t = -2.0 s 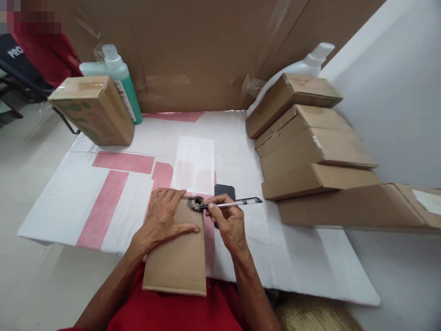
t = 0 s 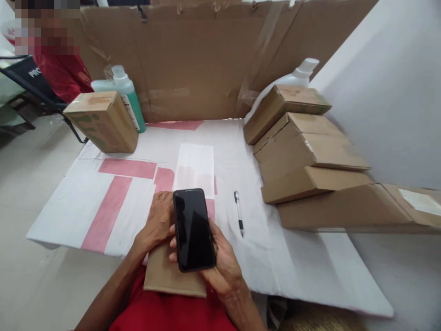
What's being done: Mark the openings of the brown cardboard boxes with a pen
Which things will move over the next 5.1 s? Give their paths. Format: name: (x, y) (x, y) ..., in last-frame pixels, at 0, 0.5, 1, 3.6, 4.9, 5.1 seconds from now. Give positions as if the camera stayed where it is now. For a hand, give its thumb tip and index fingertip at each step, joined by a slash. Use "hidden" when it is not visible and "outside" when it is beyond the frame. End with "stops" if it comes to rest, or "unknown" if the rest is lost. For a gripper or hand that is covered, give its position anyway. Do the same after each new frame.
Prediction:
black smartphone: (194, 230) (195, 232) (208, 227) (212, 203) (215, 206) (215, 206)
plain brown cardboard box: (169, 262) (168, 262) (176, 251) (88, 146) stops
long cardboard box with white label: (358, 210) (358, 210) (358, 210) (358, 210) (173, 188) (181, 185)
right hand: (206, 215)/(180, 220) (207, 221)/(183, 223) (226, 219)/(198, 217) (212, 202)/(206, 200) unknown

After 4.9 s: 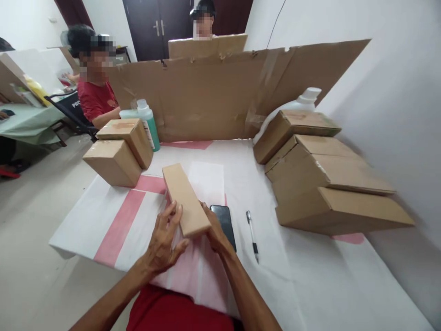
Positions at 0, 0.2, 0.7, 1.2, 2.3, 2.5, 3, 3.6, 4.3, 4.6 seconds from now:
black and clear pen: (252, 236) (252, 236) (252, 236) (252, 236) (251, 232) (251, 232) (239, 209) (250, 200) (261, 216) (261, 216)
black smartphone: (223, 226) (223, 226) (223, 226) (223, 226) (223, 226) (223, 226) (223, 226) (223, 226) (223, 226) (230, 220)
long cardboard box with white label: (186, 202) (194, 199) (197, 227) (193, 262) (200, 263) (199, 263) (199, 259) (201, 256) (201, 257) (199, 263)
left hand: (186, 237)/(181, 207) (181, 210)/(187, 189) (185, 186)/(186, 193) (181, 214)/(184, 211) (200, 211)/(201, 205) (204, 226)/(200, 205) (206, 230)/(200, 205) (205, 229)/(200, 205) (204, 226)/(199, 204) (203, 226)/(198, 204)

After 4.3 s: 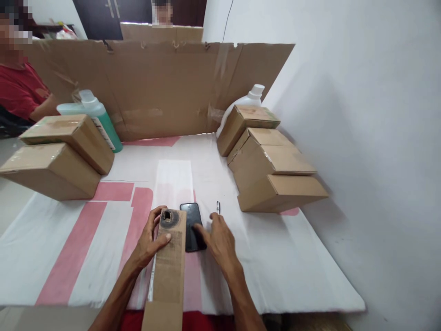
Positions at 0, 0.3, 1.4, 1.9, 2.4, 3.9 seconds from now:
black smartphone: (193, 226) (191, 224) (166, 241) (168, 244) (204, 226) (202, 222)
right hand: (199, 222)/(208, 219) (188, 227)/(195, 222) (184, 223)/(163, 225) (186, 225)/(163, 230) (221, 213)/(196, 213) (208, 277)/(195, 261)

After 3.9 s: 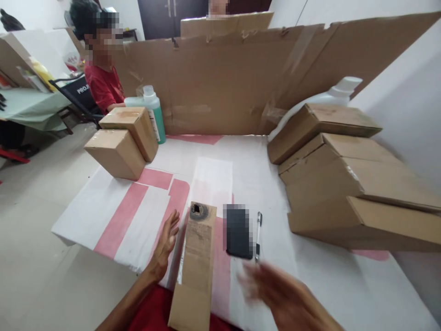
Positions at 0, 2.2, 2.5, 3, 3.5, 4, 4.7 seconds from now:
long cardboard box with white label: (196, 267) hidden (100, 169) stops
small flat cardboard box with printed text: (365, 226) (365, 226) (365, 226) (345, 224) (195, 191) (186, 206) (177, 198)
right hand: (250, 288)/(230, 266) (285, 256)/(276, 249) (408, 273)/(432, 269) (333, 252)/(352, 240) (211, 199)/(216, 184) (215, 203)/(208, 199) (207, 206)/(205, 196)

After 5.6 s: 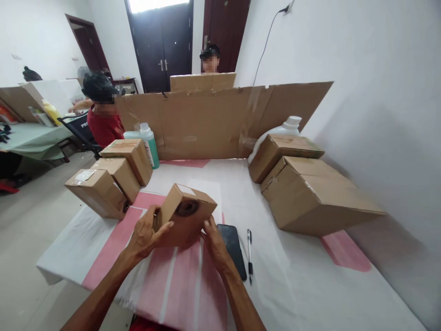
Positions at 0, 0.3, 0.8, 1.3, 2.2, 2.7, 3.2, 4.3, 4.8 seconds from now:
black and clear pen: (250, 257) (250, 257) (250, 257) (253, 248) (220, 230) (254, 221) (260, 244) (265, 250) (265, 250)
black smartphone: (233, 250) (233, 250) (233, 250) (233, 250) (233, 250) (233, 250) (233, 250) (211, 248) (205, 250)
small flat cardboard box with printed text: (186, 215) (175, 233) (194, 247) (204, 255) (209, 266) (212, 262) (209, 258) hidden hidden
left hand: (171, 219)/(163, 213) (161, 221)/(159, 215) (179, 235)/(177, 224) (189, 235)/(183, 220) (200, 243)/(188, 221) stops
right hand: (209, 217)/(201, 206) (193, 227)/(190, 228) (217, 248)/(213, 245) (259, 260)/(261, 264) (202, 225)/(202, 226) (236, 225)/(241, 234) (255, 254)/(261, 255) (227, 237)/(201, 239) (217, 238)/(194, 241)

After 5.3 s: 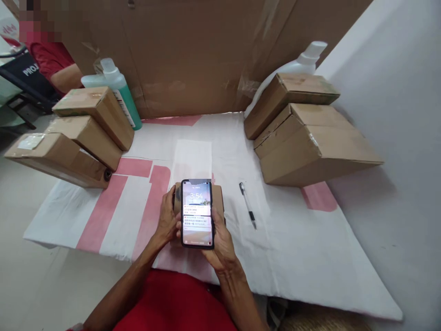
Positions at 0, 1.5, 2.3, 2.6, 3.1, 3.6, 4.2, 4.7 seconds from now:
black smartphone: (197, 213) (235, 215) stops
small flat cardboard box with printed text: (215, 204) (188, 204) (67, 191) stops
thick taped cardboard box: (317, 155) (317, 155) (317, 155) (317, 155) (328, 155) (233, 169) (164, 178) (179, 168)
left hand: (186, 207)/(175, 186) (141, 221)/(156, 203) (50, 202)/(38, 203) (127, 219)/(102, 208) (307, 182)/(278, 155) (219, 219)/(198, 186) (148, 198)/(142, 187) (162, 194)/(157, 174)
right hand: (210, 205)/(187, 208) (231, 228)/(222, 206) (101, 214)/(103, 194) (255, 210)/(249, 205) (375, 176)/(336, 166) (253, 189)/(249, 174) (187, 189)/(190, 178) (205, 178)/(194, 177)

